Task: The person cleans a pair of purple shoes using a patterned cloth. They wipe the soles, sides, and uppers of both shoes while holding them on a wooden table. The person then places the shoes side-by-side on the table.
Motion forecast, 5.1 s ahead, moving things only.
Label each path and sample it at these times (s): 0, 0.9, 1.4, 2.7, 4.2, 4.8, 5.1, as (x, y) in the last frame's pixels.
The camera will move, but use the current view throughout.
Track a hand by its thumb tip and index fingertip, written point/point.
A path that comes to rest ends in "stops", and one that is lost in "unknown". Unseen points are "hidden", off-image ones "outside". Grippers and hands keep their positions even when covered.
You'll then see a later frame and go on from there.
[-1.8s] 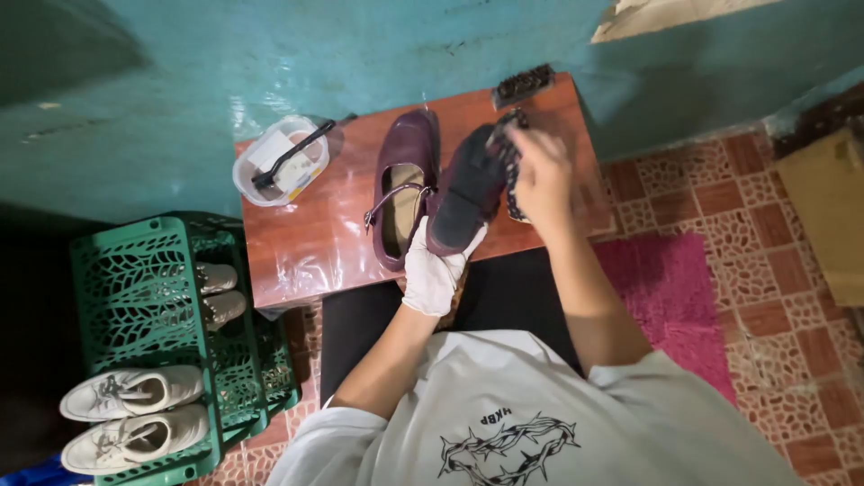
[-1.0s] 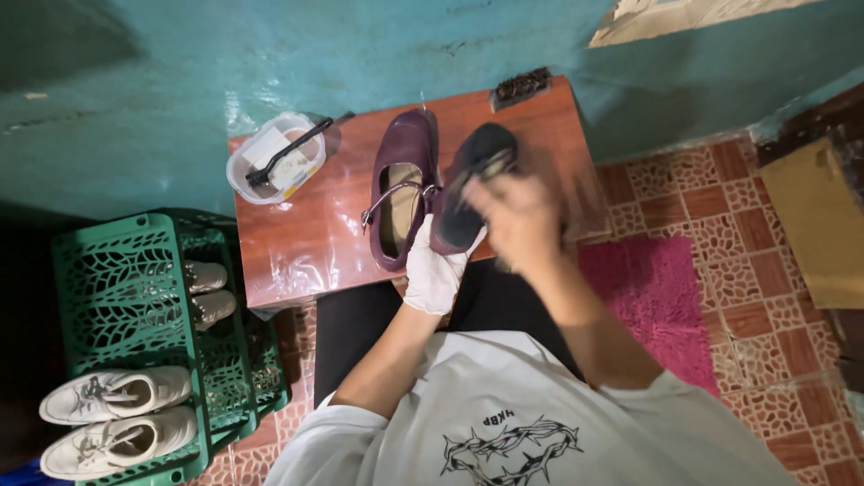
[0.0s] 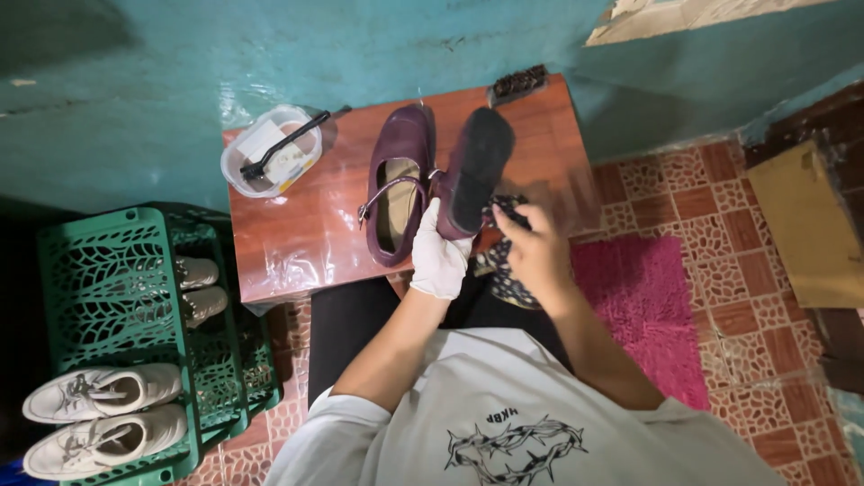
black floral patterned cloth: (505, 254) (496, 254) (498, 263) (509, 231) (498, 250) stops
left hand: (439, 193)/(446, 195) (453, 195)/(450, 198) (446, 199)/(443, 202) (476, 207)/(468, 215) stops
right hand: (517, 236)/(494, 211) (498, 205)/(484, 195) (512, 210)/(493, 196) (513, 228)/(493, 220) (512, 212)/(488, 202) (500, 248)/(477, 242) (512, 208)/(485, 203)

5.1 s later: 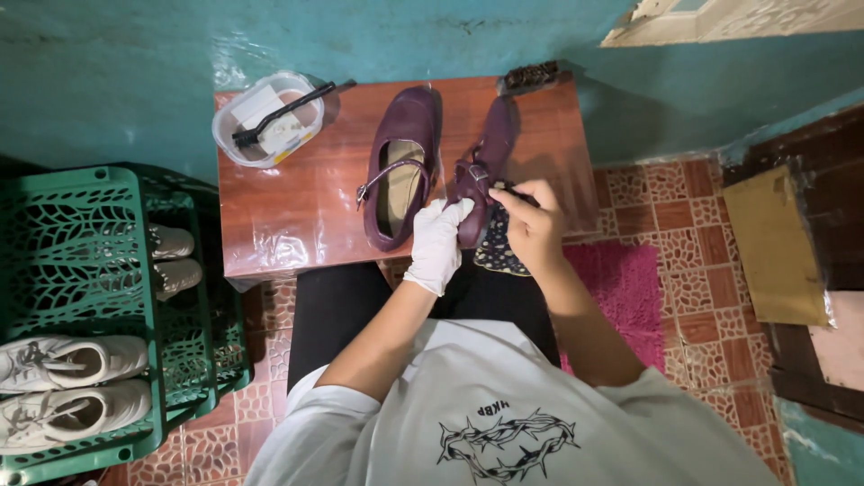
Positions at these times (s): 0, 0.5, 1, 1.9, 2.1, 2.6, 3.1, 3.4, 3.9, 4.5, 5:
purple strap shoe: (483, 169) (484, 161) (482, 165) (515, 180) (520, 177) (516, 172) (490, 181) (492, 193) (493, 192) (497, 200) (499, 202)
black floral patterned cloth: (497, 239) (491, 251) (511, 241) (559, 196) (560, 210) (546, 223) (535, 262) (534, 224) (539, 223) (544, 233) (534, 247)
left hand: (474, 198)/(464, 201) (477, 186)/(470, 193) (493, 179)/(488, 183) (481, 186)/(523, 173) (483, 183)/(528, 170) (490, 172)/(530, 167) (434, 178)/(456, 173) (442, 188)/(465, 188) (434, 194)/(459, 191) (441, 206)/(462, 206) (453, 218)/(464, 213)
right hand: (516, 198)/(491, 191) (502, 246)/(483, 236) (534, 209)/(506, 197) (550, 209)/(534, 196) (526, 227)/(506, 225) (530, 246)/(518, 227) (568, 226)/(551, 208) (539, 198)/(517, 192) (563, 174)/(540, 168) (568, 179)/(549, 170) (534, 194)/(513, 183)

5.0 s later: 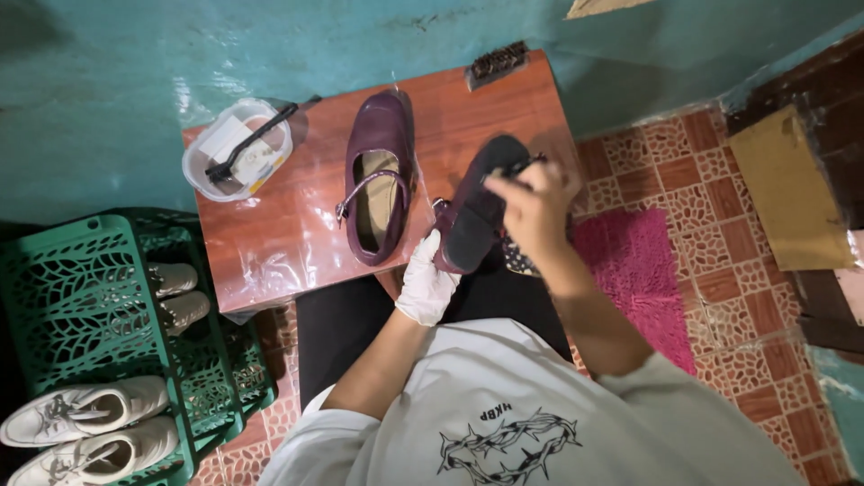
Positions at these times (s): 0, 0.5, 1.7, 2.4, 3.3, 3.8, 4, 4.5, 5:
purple strap shoe: (478, 204) (478, 203) (481, 207) (477, 205) (471, 183) (459, 180) (460, 182) (470, 184) (484, 180)
black floral patterned cloth: (518, 246) (513, 256) (522, 239) (532, 221) (497, 240) (483, 206) (494, 227) (504, 224) (519, 200)
left hand: (434, 226)/(445, 220) (444, 223)/(445, 223) (438, 228)/(440, 223) (434, 218)/(442, 218) (453, 211)/(415, 189) (474, 237)/(412, 178) (467, 241)/(416, 186) (456, 237)/(450, 200) (456, 236)/(475, 210)
right hand: (512, 191)/(488, 184) (507, 207)/(480, 200) (533, 171)/(519, 161) (532, 155)/(515, 144) (491, 193)/(477, 187) (459, 230)/(443, 233) (482, 207)/(464, 204) (495, 157)/(475, 153) (521, 127)/(506, 127)

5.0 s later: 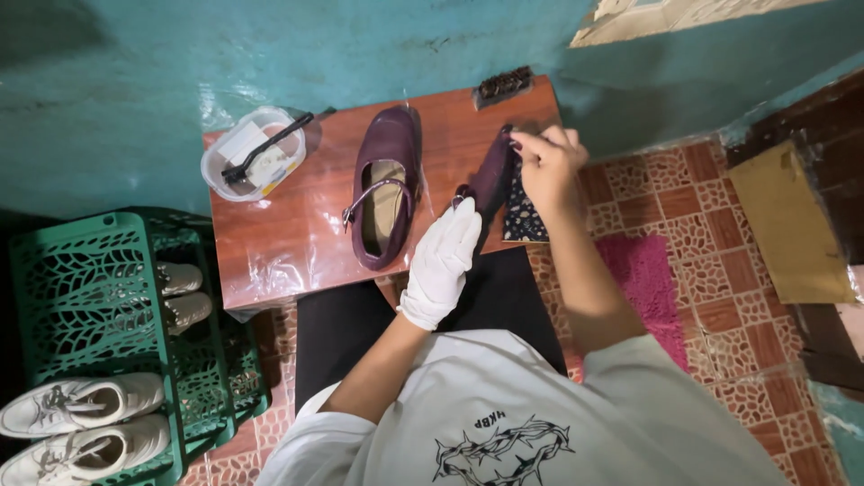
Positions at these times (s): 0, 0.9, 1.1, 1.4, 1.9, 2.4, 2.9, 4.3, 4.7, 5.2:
purple strap shoe: (490, 184) (465, 155) (450, 157) (458, 164) (480, 211) stops
purple strap shoe: (385, 188) (385, 188) (385, 188) (385, 188) (379, 190) (393, 186) (404, 188) (421, 191) (406, 188) (395, 188)
black floral patterned cloth: (522, 209) (522, 183) (525, 185) (559, 203) (538, 189) (464, 171) (445, 195) (448, 184) (458, 171) (449, 181)
left hand: (461, 239)/(480, 213) (462, 219)/(478, 195) (432, 221)/(485, 194) (469, 229)/(493, 215) (403, 269)/(312, 221) (377, 278)/(356, 221) (380, 237)/(352, 216) (384, 252)/(395, 233) (360, 268)/(373, 237) (388, 260)/(355, 220)
right hand: (527, 141)/(513, 139) (519, 122)/(517, 111) (532, 124)/(532, 111) (584, 147)/(593, 129) (556, 126)/(564, 112) (382, 144)/(369, 142) (400, 134)/(386, 128) (428, 120)/(413, 122) (432, 106)/(421, 104) (412, 119)/(398, 117)

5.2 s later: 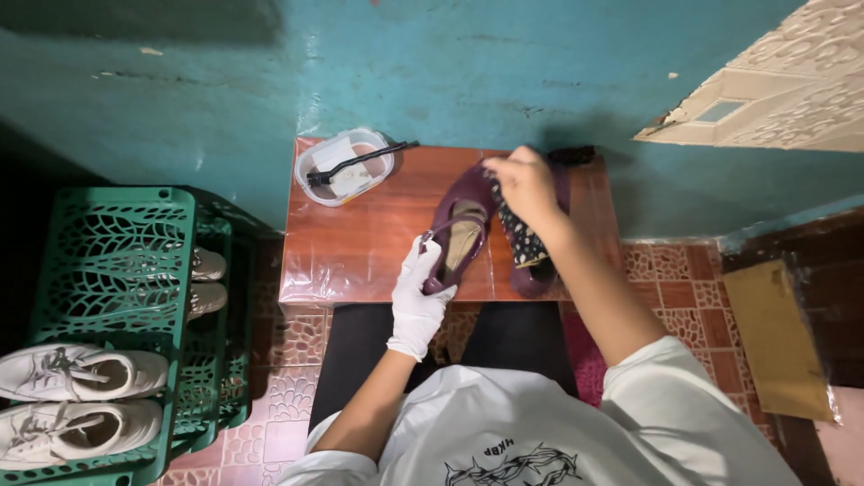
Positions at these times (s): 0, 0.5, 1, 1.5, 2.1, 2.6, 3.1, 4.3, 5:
purple strap shoe: (537, 257) (537, 257) (537, 257) (551, 236) (568, 208) (577, 217) stops
purple strap shoe: (460, 225) (459, 225) (445, 220) (450, 218) (450, 215) (445, 217) (442, 223) (445, 216) (449, 213)
black floral patterned cloth: (520, 229) (521, 219) (512, 224) (547, 269) (507, 280) (485, 283) (484, 247) (485, 251) (601, 297)
left hand: (458, 290)/(437, 247) (453, 281)/(427, 243) (441, 256)/(429, 253) (428, 256)/(434, 255) stops
right hand: (497, 169)/(487, 165) (514, 170)/(504, 163) (502, 164)/(490, 159) (535, 198)/(524, 185) (519, 224)/(538, 208) (454, 223)/(446, 221) (473, 182)/(463, 180) (481, 200)/(469, 186) (586, 248)/(593, 237)

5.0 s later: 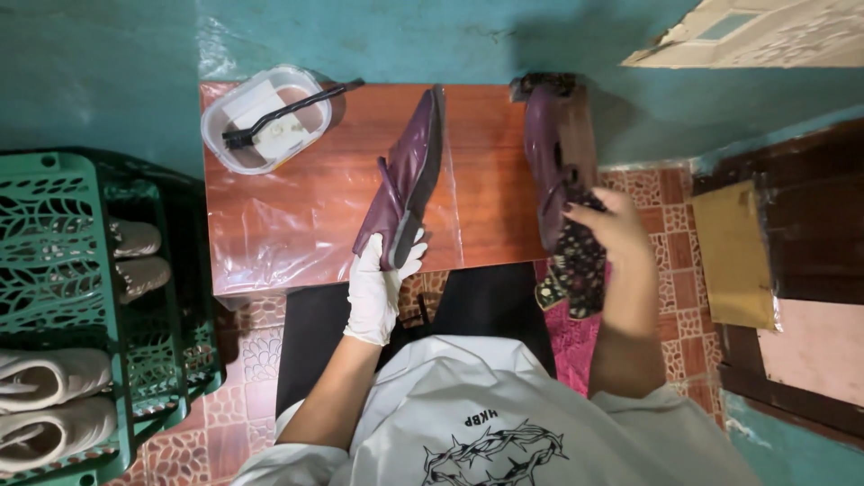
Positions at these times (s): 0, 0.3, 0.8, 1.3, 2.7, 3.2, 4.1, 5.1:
purple strap shoe: (551, 165) (563, 176) (507, 168) (524, 179) stops
purple strap shoe: (405, 178) (408, 184) (406, 179) (408, 172) (410, 147) (415, 174) (400, 178) (408, 189)
black floral patterned cloth: (575, 263) (585, 272) (550, 278) (470, 196) (445, 166) (453, 203) (443, 219) (450, 261)
left hand: (380, 231)/(386, 224) (382, 234)/(388, 227) (381, 233)/(402, 227) (380, 229)/(390, 223) (382, 203)/(400, 198) (393, 237)/(388, 226) (389, 226)/(387, 222) (386, 229)/(392, 226)
right hand: (561, 210)/(569, 196) (583, 210)/(583, 201) (519, 218)/(534, 211) (450, 127)/(436, 110) (443, 132)/(425, 118) (449, 141)/(432, 128) (437, 157)/(417, 136) (430, 210)/(409, 206)

